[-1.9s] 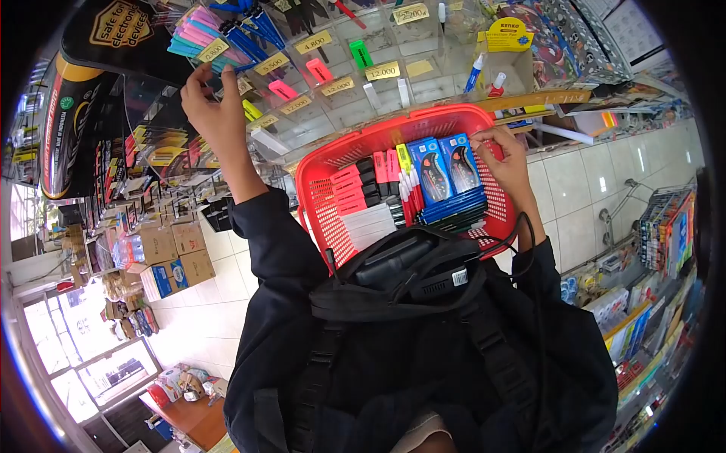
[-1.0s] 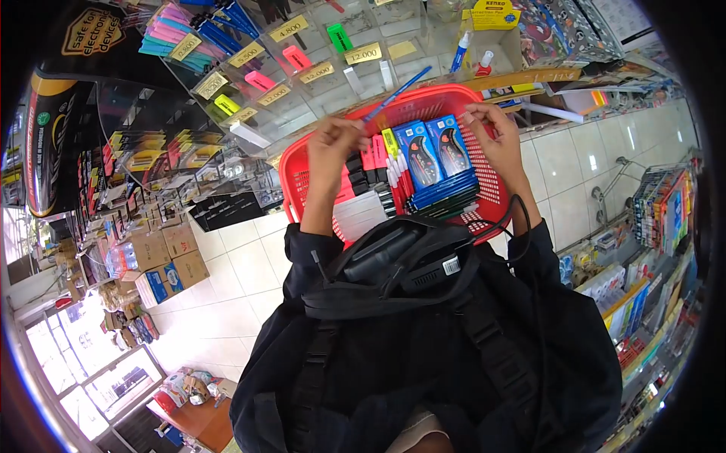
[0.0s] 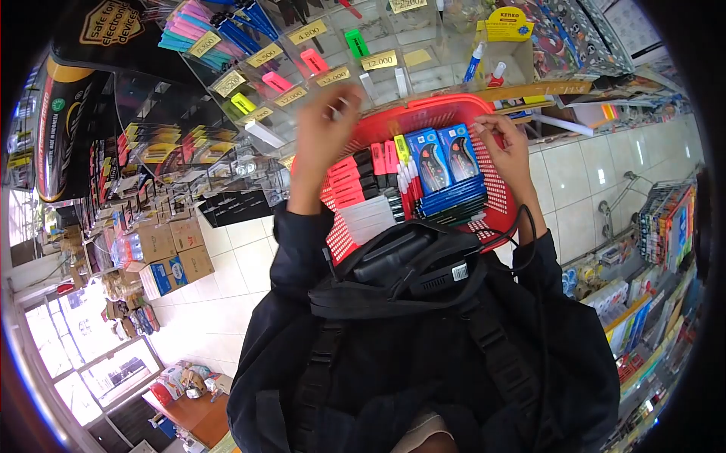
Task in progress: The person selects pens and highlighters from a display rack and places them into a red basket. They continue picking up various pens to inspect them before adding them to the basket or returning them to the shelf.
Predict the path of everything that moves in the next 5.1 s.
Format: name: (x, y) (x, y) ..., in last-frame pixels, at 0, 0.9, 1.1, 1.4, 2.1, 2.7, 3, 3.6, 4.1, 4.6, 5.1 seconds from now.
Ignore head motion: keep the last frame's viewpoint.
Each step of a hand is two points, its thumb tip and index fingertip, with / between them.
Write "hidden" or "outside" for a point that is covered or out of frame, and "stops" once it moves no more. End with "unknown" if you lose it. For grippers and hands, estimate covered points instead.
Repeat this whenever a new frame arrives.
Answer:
blue pen: hidden (225, 40) (235, 83) (407, 140) (446, 185) (450, 184) hidden hidden hidden hidden hidden
blue pen: hidden hidden hidden hidden hidden hidden (242, 32) (390, 119) (448, 178) stops
left hand: (359, 96)/(355, 89) (175, 47)/(173, 55) (169, 105)/(179, 104) (385, 140)/(381, 131) (418, 188)/(420, 178) (234, 22)/(216, 11) (228, 17)/(222, 10) (340, 110)/(332, 103) (416, 181)/(413, 175) (418, 192)/(413, 186) (235, 35)/(220, 22)

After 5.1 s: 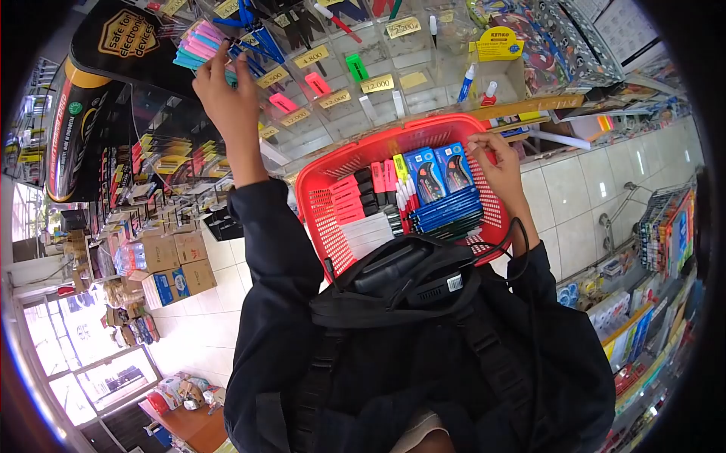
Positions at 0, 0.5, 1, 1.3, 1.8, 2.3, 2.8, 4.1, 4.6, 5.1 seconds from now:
blue pen: hidden hidden (249, 62) (249, 61) (243, 61) (222, 53) (432, 167) (448, 197) hidden hidden
blue pen: hidden hidden hidden hidden hidden hidden hidden (237, 76) (404, 144) (446, 192)
left hand: (245, 57)/(232, 44) (234, 40)/(230, 34) (233, 41)/(233, 34) (230, 40)/(229, 31) (225, 46)/(221, 33) (169, 51)/(158, 44) (390, 165)/(395, 151) (206, 70)/(202, 67) (365, 139)/(362, 137) (410, 187)/(410, 182)

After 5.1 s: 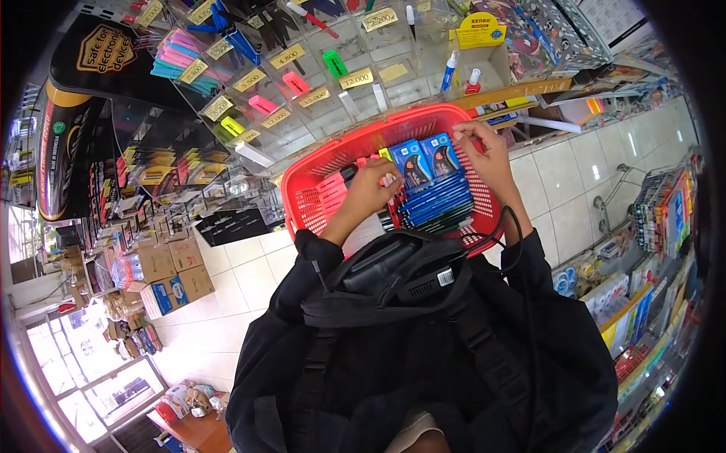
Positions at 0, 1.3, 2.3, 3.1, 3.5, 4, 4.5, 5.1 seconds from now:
blue pen: hidden (385, 141) (434, 182) hidden hidden hidden hidden hidden
blue pen: hidden hidden (243, 48) (201, 92) (420, 157) (430, 178) hidden hidden
blue pen: hidden hidden hidden hidden hidden (228, 66) (226, 64) (302, 112)
left hand: (397, 181)/(396, 176) (358, 147)/(356, 140) (230, 35)/(214, 31) (121, 100)/(130, 95) (384, 174)/(386, 169) (282, 98)/(279, 95) (205, 55)/(194, 54) (233, 124)/(231, 116)

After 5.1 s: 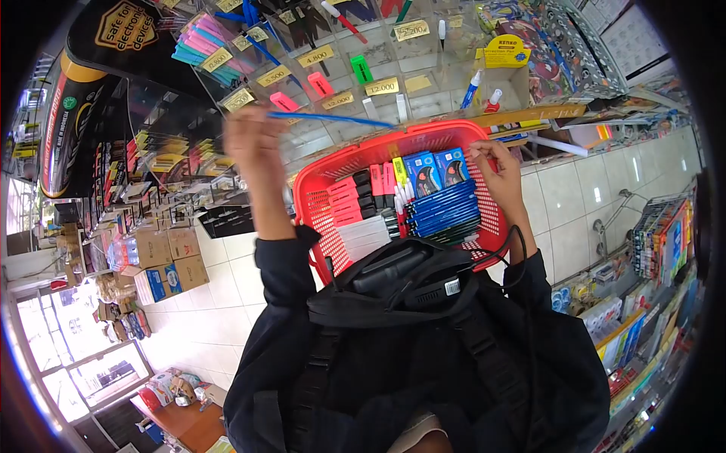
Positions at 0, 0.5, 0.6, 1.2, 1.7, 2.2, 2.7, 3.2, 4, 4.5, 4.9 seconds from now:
blue pen: (331, 117) (440, 190) (440, 190) hidden hidden hidden hidden hidden hidden hidden hidden
blue pen: (270, 57) (270, 57) (270, 57) (264, 65) (238, 62) (428, 157) (441, 188) hidden hidden hidden hidden
left hand: (257, 120)/(255, 111) (399, 186)/(397, 180) (391, 175)/(391, 169) (235, 45)/(219, 37) (207, 53)/(196, 51) (390, 169)/(389, 161) (343, 115)/(345, 104) (263, 82)/(273, 85) (300, 197)/(283, 183) (304, 198)/(299, 190) (304, 197)/(299, 191)
right hand: (475, 155)/(473, 146) (476, 154)/(473, 145) (476, 154)/(473, 145) (477, 155)/(473, 146) (475, 155)/(473, 146) (474, 154)/(472, 146) (476, 155)/(471, 146) (479, 154)/(477, 148) outside outside outside

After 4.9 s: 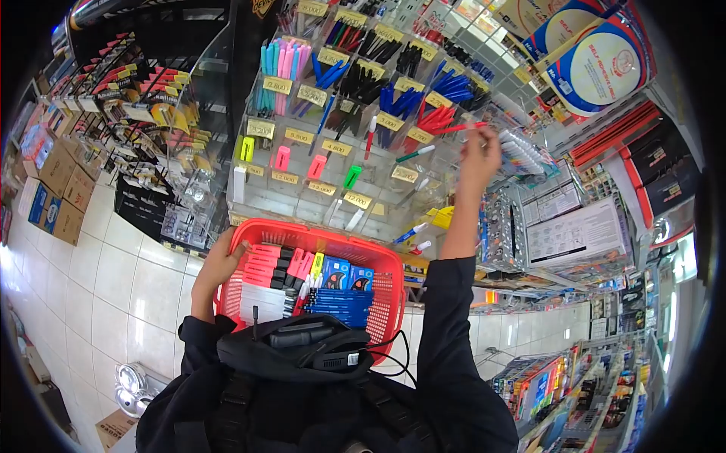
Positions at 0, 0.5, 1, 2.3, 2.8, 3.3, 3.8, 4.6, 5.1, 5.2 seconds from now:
red pen: (459, 128) (334, 281) (350, 302) (350, 302) (350, 302) (350, 302) (350, 302) (343, 311) (336, 288) (340, 280)
red pen: hidden hidden hidden hidden hidden (451, 131) (329, 261) (335, 276) stops
right hand: (469, 126)/(474, 127) (329, 283)/(326, 277) (441, 166)/(445, 162) (329, 284)/(324, 272) (432, 150)/(438, 137) (468, 123)/(469, 121) (331, 259)/(325, 251) (352, 302)/(347, 292) (352, 283)/(354, 278) (356, 275)/(356, 268)

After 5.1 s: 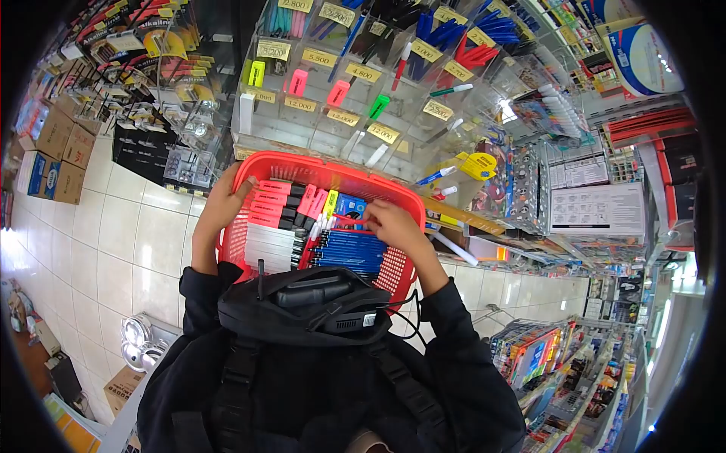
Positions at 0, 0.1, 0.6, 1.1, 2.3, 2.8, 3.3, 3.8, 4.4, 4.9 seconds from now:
red pen: hidden hidden hidden (488, 61) (345, 222) (362, 221) (362, 221) (362, 221) hidden hidden
red pen: hidden hidden hidden hidden hidden hidden (472, 55) (478, 101) (357, 208) (353, 216)
right hand: (369, 226)/(371, 221) (373, 217)/(374, 210) (483, 83)/(489, 79) (507, 60)/(508, 58) (339, 218)/(331, 213) (473, 86)/(474, 79) (459, 54)/(467, 58) (520, 106)/(507, 93) (348, 206)/(348, 199) (358, 219)/(360, 206)

